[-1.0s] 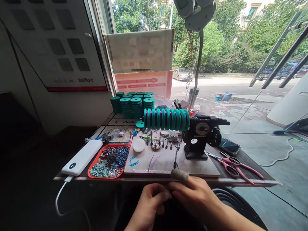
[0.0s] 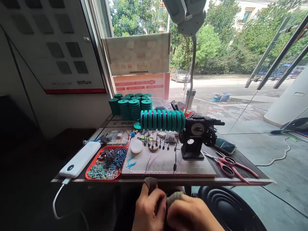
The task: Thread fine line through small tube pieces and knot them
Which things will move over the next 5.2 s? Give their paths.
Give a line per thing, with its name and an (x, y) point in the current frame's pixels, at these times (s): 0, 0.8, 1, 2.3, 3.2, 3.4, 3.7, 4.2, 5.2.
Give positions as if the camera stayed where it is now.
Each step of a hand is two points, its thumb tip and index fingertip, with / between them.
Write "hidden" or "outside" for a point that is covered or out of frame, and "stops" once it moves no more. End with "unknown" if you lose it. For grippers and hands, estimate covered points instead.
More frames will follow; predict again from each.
thin pink fishing line: (167, 196) (162, 189) (163, 196) (167, 194) (173, 200) (175, 202) (175, 203) (170, 198) (167, 195)
left hand: (162, 196)/(166, 201) (161, 196)/(157, 193) (165, 201)/(162, 201) (166, 197)/(160, 193) (173, 201)/(167, 198) (175, 204)/(170, 199) (176, 204)/(171, 203) (164, 201)/(170, 204) (166, 199)/(162, 195)
right hand: (172, 223)/outside (168, 205)/(162, 211) (167, 222)/(167, 228) (173, 194)/(170, 199) (179, 216)/(170, 212) (177, 204)/(176, 211) (174, 203)/(180, 210) unknown

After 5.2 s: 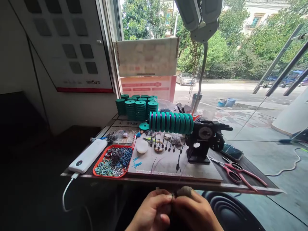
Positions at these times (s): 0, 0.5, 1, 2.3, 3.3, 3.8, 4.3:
thin pink fishing line: (173, 194) (161, 182) (170, 192) (169, 190) (153, 176) (173, 195) (172, 197)
left hand: (172, 198)/(167, 195) (163, 197)/(169, 192) (169, 193)/(165, 194) (170, 194)/(165, 191) (162, 188)/(167, 194) (175, 199)/(169, 196) (165, 195)/(170, 200)
right hand: (177, 204)/(173, 208) (161, 183)/(162, 185) (176, 191)/(169, 193) (176, 206)/(169, 208) (154, 177)/(154, 177) (175, 205)/(171, 208) (174, 216)/outside

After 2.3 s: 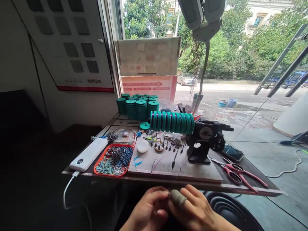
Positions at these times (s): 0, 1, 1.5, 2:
thin pink fishing line: (170, 189) (155, 175) (175, 194) (173, 196)
left hand: (171, 194)/(166, 191) (164, 187)/(169, 193) (176, 198)/(170, 195) (166, 194)/(171, 199)
right hand: (178, 206)/(170, 207) (156, 176)/(156, 176) (176, 205)/(172, 207) (176, 215)/outside

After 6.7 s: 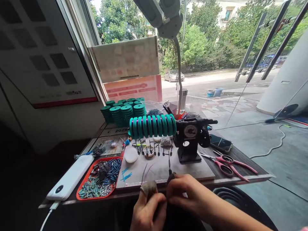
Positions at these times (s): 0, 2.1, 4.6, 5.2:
thin pink fishing line: (167, 195) (174, 211) (178, 213) (177, 214)
left hand: (161, 200)/(166, 203) (172, 220)/(171, 222) unknown
right hand: (170, 203)/(168, 205) (184, 225)/(179, 230) (187, 219)/(183, 227) (183, 222)/outside

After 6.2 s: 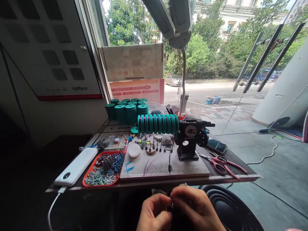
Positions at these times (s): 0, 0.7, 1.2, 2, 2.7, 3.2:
thin pink fishing line: (172, 198) (171, 200) (173, 199) (176, 195) (173, 197) (159, 199)
left hand: (170, 216)/(168, 203) (172, 204)/(170, 203) (173, 205)/(169, 202) (172, 205)/(170, 202) (173, 195)/(170, 203) (157, 198)/(151, 208)

